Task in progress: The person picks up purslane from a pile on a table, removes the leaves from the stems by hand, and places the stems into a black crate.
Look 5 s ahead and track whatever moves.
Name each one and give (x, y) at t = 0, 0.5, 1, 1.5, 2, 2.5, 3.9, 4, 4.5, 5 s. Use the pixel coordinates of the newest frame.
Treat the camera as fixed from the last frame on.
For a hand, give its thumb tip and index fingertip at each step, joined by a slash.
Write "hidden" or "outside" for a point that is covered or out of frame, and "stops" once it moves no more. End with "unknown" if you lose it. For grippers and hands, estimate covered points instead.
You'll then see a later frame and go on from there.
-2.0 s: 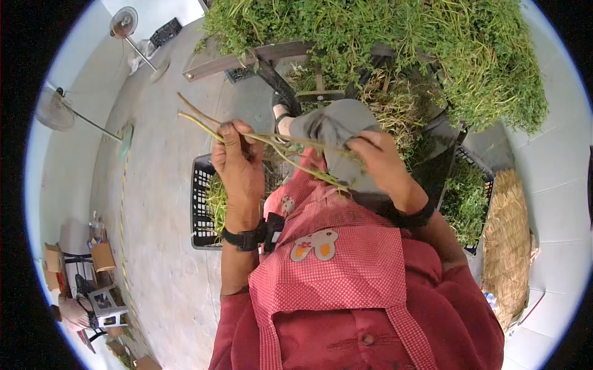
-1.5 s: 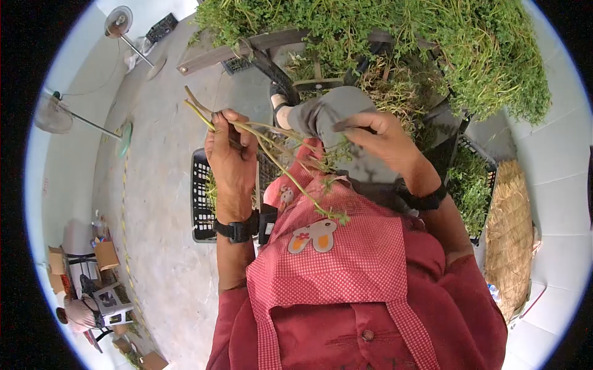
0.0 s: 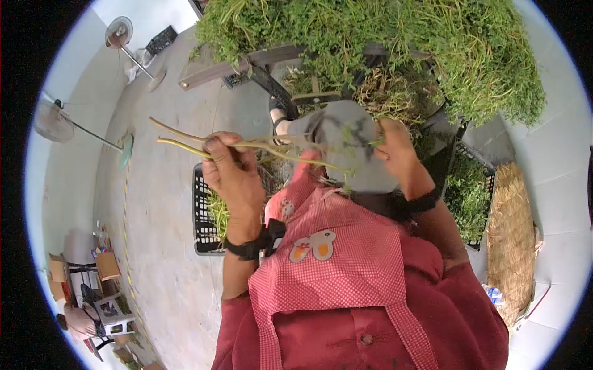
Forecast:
purslane stems: (243, 146) (249, 147) (241, 143) (204, 150) (231, 142) (247, 148) (176, 178) (176, 179) hidden hidden
left hand: (210, 142)/(229, 144) (212, 134)/(229, 137) (212, 132)/(231, 138) (174, 147)/(188, 149) (195, 138)/(213, 140) (218, 139)/(239, 140) (183, 187)/(185, 192) (182, 188)/(183, 191) (269, 161)/(268, 159) (307, 111)/(309, 115)
right hand: (382, 118)/(377, 130) (332, 161)/(326, 143) (328, 186)/(327, 165) (406, 99)/(398, 116) (327, 160)/(325, 151) (344, 175)/(342, 168) (413, 166)/(410, 167) (408, 167)/(405, 163) (385, 137)/(382, 135) (392, 129)/(390, 129)

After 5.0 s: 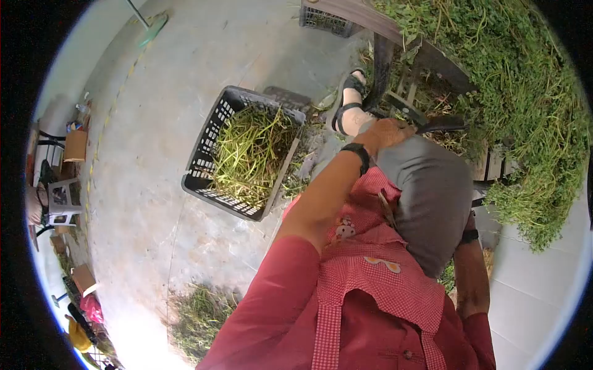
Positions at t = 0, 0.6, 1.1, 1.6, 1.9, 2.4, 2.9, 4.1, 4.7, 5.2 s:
green purslane sprigs: hidden hidden hidden hidden hidden hidden hidden (573, 128) (582, 176) (476, 212)
left hand: (415, 133)/(408, 132) (410, 147)/(393, 143) (403, 145)/(390, 142) (390, 148)/(390, 144) (384, 147)/(383, 143) (351, 177)/(348, 172) (330, 182)/(331, 182) (340, 195)/(340, 191) (433, 173)/(436, 160) (466, 191)/(467, 195)
right hand: (457, 194)/(452, 189) (458, 204)/(451, 198) (452, 203)/(444, 199) (448, 199)/(438, 195) (446, 201)/(434, 198) (505, 135)/(496, 139) outside (571, 142)/(564, 136) (580, 198)/(569, 195) (493, 226)/(473, 235)

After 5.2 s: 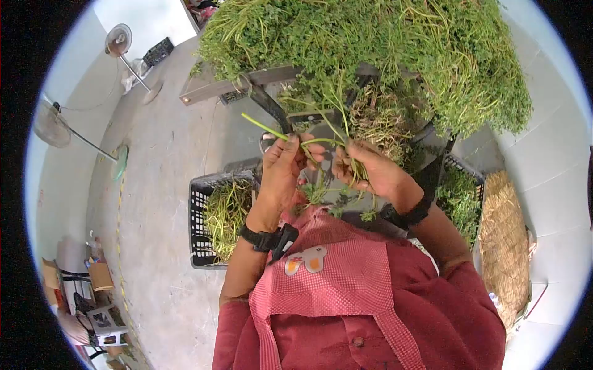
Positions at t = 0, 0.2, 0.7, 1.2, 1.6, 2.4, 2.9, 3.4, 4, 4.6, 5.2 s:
green purslane sprigs: (322, 142) (330, 153) (296, 155) (330, 173) (311, 162) (307, 163) (311, 166) (299, 158) (300, 163) (299, 172) (299, 172)
left hand: (294, 137)/(310, 138) (308, 144)/(322, 147) (262, 139)/(276, 148) (335, 149)/(346, 152) (303, 141)/(315, 144) (296, 139)/(309, 139) (302, 140)/(313, 138) (266, 130)/(283, 135) (279, 134)/(291, 138) (278, 135)/(290, 142) (275, 134)/(286, 142)
right hand: (349, 138)/(343, 159) (351, 150)/(342, 162) (404, 126)/(385, 131) (368, 118)/(351, 117) (352, 147)/(335, 137) (380, 155)/(368, 136) (368, 153)/(373, 148) (409, 116)/(405, 120) (358, 160)/(347, 155) (390, 128)/(383, 129) (347, 188)/(342, 180)

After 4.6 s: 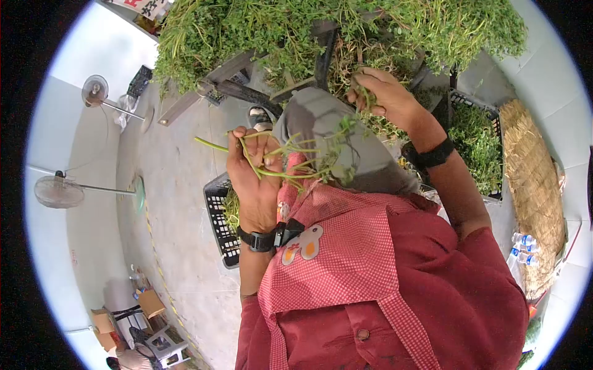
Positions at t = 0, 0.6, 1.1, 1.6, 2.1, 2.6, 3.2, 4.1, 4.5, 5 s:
green purslane sprigs: (264, 160) (266, 159) (275, 156) (261, 159) (256, 165) (255, 160) (244, 162) (235, 158) (229, 157) (222, 170)
handful of purslane leaves: hidden hidden hidden hidden hidden hidden hidden (305, 151) (298, 149) (339, 127)
left hand: (233, 131)/(242, 134) (233, 129)/(243, 134) (247, 126)/(257, 131) (227, 132)/(233, 134) (222, 136)/(225, 142) (220, 133)/(222, 141) (217, 141)/(218, 146) (206, 146)/(209, 150) (209, 146)/(214, 151) (205, 146)/(220, 158)
right hand: (358, 79)/(352, 83) (320, 162)/(317, 153) (329, 113)/(336, 107) (352, 112)/(345, 126) (441, 91)/(447, 93) (342, 136)/(329, 118) (323, 153)/(322, 150) (293, 163)/(289, 157) (290, 160)/(288, 156) (326, 102)/(326, 113)

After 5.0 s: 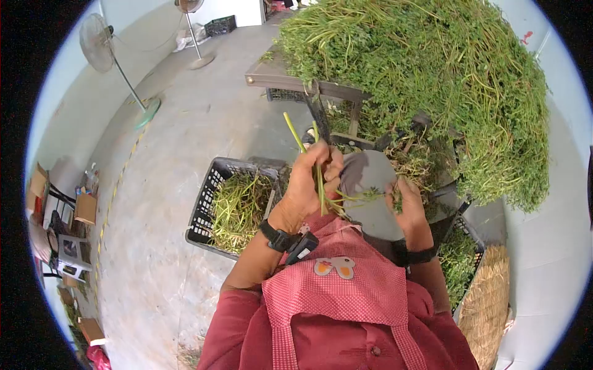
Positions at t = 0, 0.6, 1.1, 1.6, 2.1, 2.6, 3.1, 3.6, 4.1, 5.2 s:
green purslane sprigs: (318, 168) (203, 138) hidden hidden hidden hidden hidden hidden hidden hidden
handful of purslane leaves: (397, 198) (395, 198) (393, 197) (390, 198) (391, 200) (399, 202) hidden hidden hidden (266, 165)
brownish purslane stem with root: hidden hidden hidden hidden hidden hidden hidden (263, 178) (247, 177) (247, 158)
left hand: (320, 140)/(323, 159) (216, 136)/(215, 144) (244, 181)/(240, 174) (331, 224)/(320, 200) (330, 222)/(320, 201) (289, 191)/(293, 191) (272, 183)/(270, 178) (271, 182)/(269, 177) (247, 180)/(250, 178) (245, 163)/(248, 159)
right hand: (401, 176)/(395, 182) (403, 176)/(398, 179) (403, 176)/(398, 177) (396, 180)/(395, 182) (397, 179)/(397, 178) (399, 182)/(398, 179) (396, 186)/(399, 182) (396, 188)/(397, 174) (395, 187)/(395, 171) (251, 149)/(254, 160)

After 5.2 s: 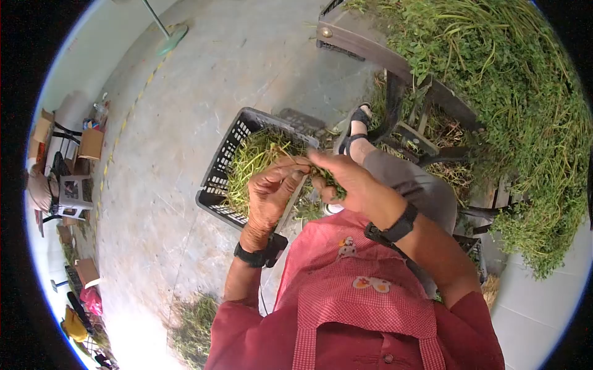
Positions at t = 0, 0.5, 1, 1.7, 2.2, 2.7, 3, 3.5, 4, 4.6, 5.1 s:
handful of purslane leaves: (331, 182) (336, 174) (344, 183) (365, 172) (369, 179) (361, 186) (364, 179) (358, 186) (366, 185) (376, 184) (378, 189)
brownish purslane stem with root: (304, 165) (311, 152) (323, 159) (340, 144) (343, 153) (323, 152) (325, 151) (322, 152) (332, 154) (347, 164) (330, 160)
left hand: (302, 175)/(306, 169) (250, 167)/(254, 161) (266, 169)/(276, 168) (322, 193)/(326, 188) (342, 161)/(348, 160) (314, 142)/(327, 145) (320, 147)/(331, 147) (315, 142)/(325, 144) (329, 151)/(335, 152) (347, 158)/(349, 165) (328, 147)/(331, 155)
right hand: (312, 150)/(313, 168) (319, 157)/(322, 166) (332, 167)/(324, 176) (351, 154)/(345, 163) (354, 161)/(346, 168) (345, 178)/(348, 185) (350, 166)/(352, 178) (342, 182)/(341, 186) (355, 170)/(351, 172) (365, 176)/(366, 186) (369, 179)/(371, 190)

